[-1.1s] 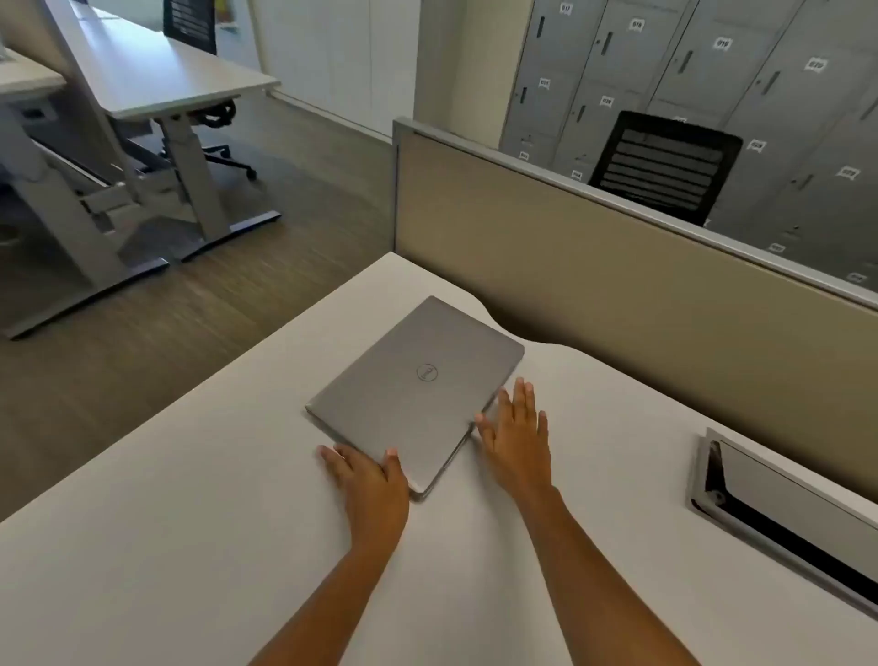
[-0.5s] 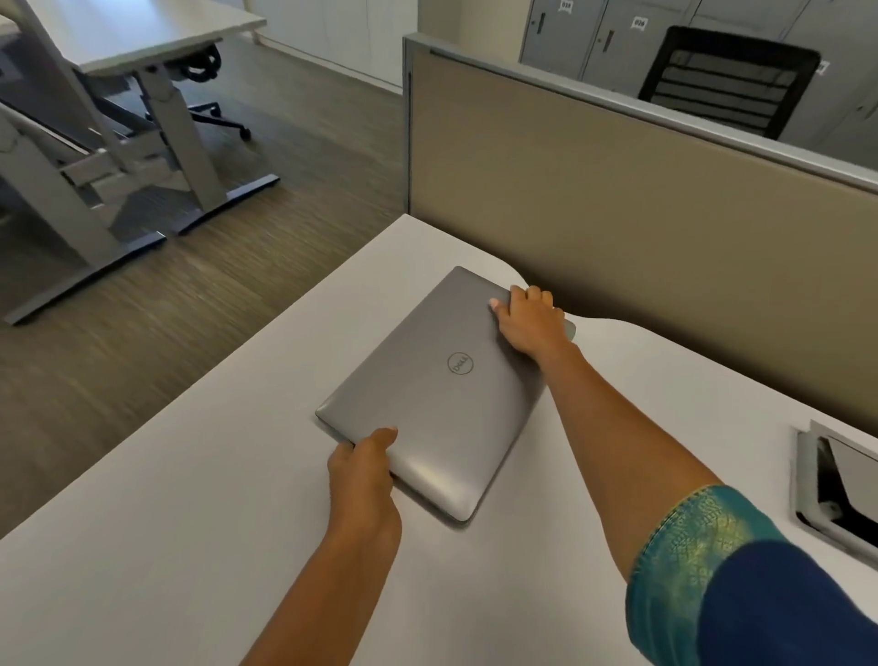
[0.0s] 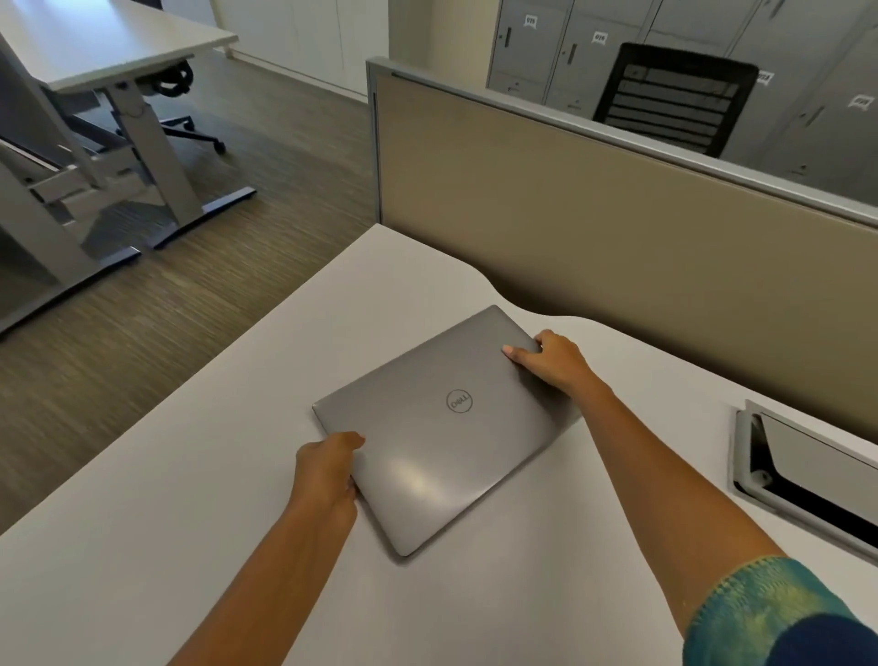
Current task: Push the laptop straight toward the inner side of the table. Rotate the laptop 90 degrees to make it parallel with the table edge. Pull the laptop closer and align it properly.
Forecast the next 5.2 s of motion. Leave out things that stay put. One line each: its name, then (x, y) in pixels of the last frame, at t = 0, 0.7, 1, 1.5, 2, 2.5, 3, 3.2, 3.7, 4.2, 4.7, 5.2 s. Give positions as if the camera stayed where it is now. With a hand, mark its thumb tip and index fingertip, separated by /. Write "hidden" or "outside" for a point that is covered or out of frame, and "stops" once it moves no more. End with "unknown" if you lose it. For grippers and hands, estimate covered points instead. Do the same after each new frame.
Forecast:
silver Dell laptop: (456, 406) outside outside outside outside outside outside outside outside outside outside outside
left hand: (367, 445)/(363, 436) (539, 640)/(545, 641) outside outside outside outside outside outside outside outside outside outside
right hand: (505, 347)/(532, 351) outside outside outside outside outside outside outside outside outside outside outside

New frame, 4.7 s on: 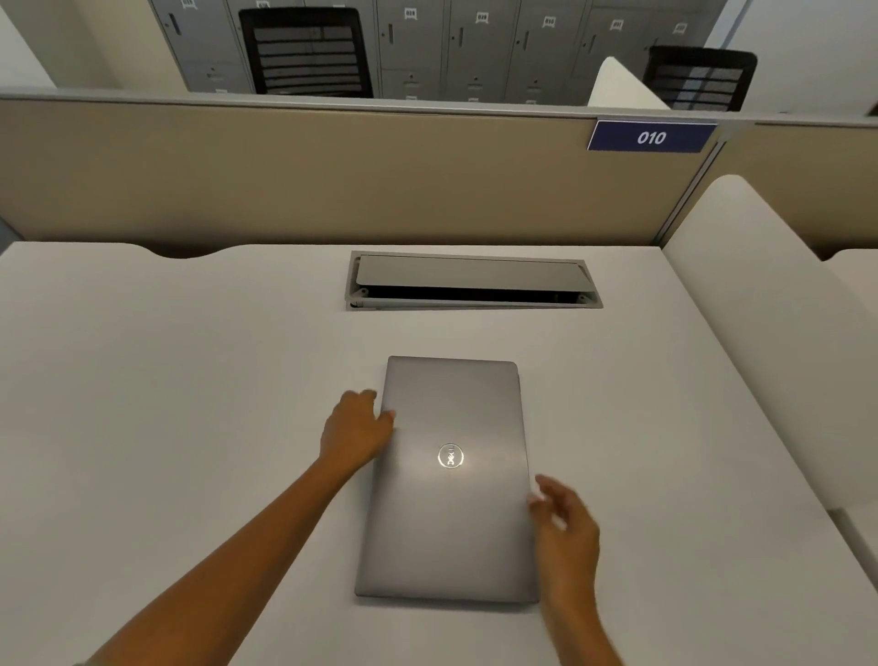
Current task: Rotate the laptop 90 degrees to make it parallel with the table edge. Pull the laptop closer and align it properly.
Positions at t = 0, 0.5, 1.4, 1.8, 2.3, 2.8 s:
silver Dell laptop: (450, 461) (452, 461) (447, 482) (456, 489) (457, 500) (456, 501)
left hand: (392, 408)/(380, 401) (455, 368)/(446, 360) (346, 447)/(351, 448) (337, 490)/(333, 475) (337, 513)/(328, 500) (334, 513)/(327, 495)
right hand: (528, 502)/(530, 485) (444, 552)/(439, 596) (557, 514)/(567, 496) (565, 489)/(565, 466) stops

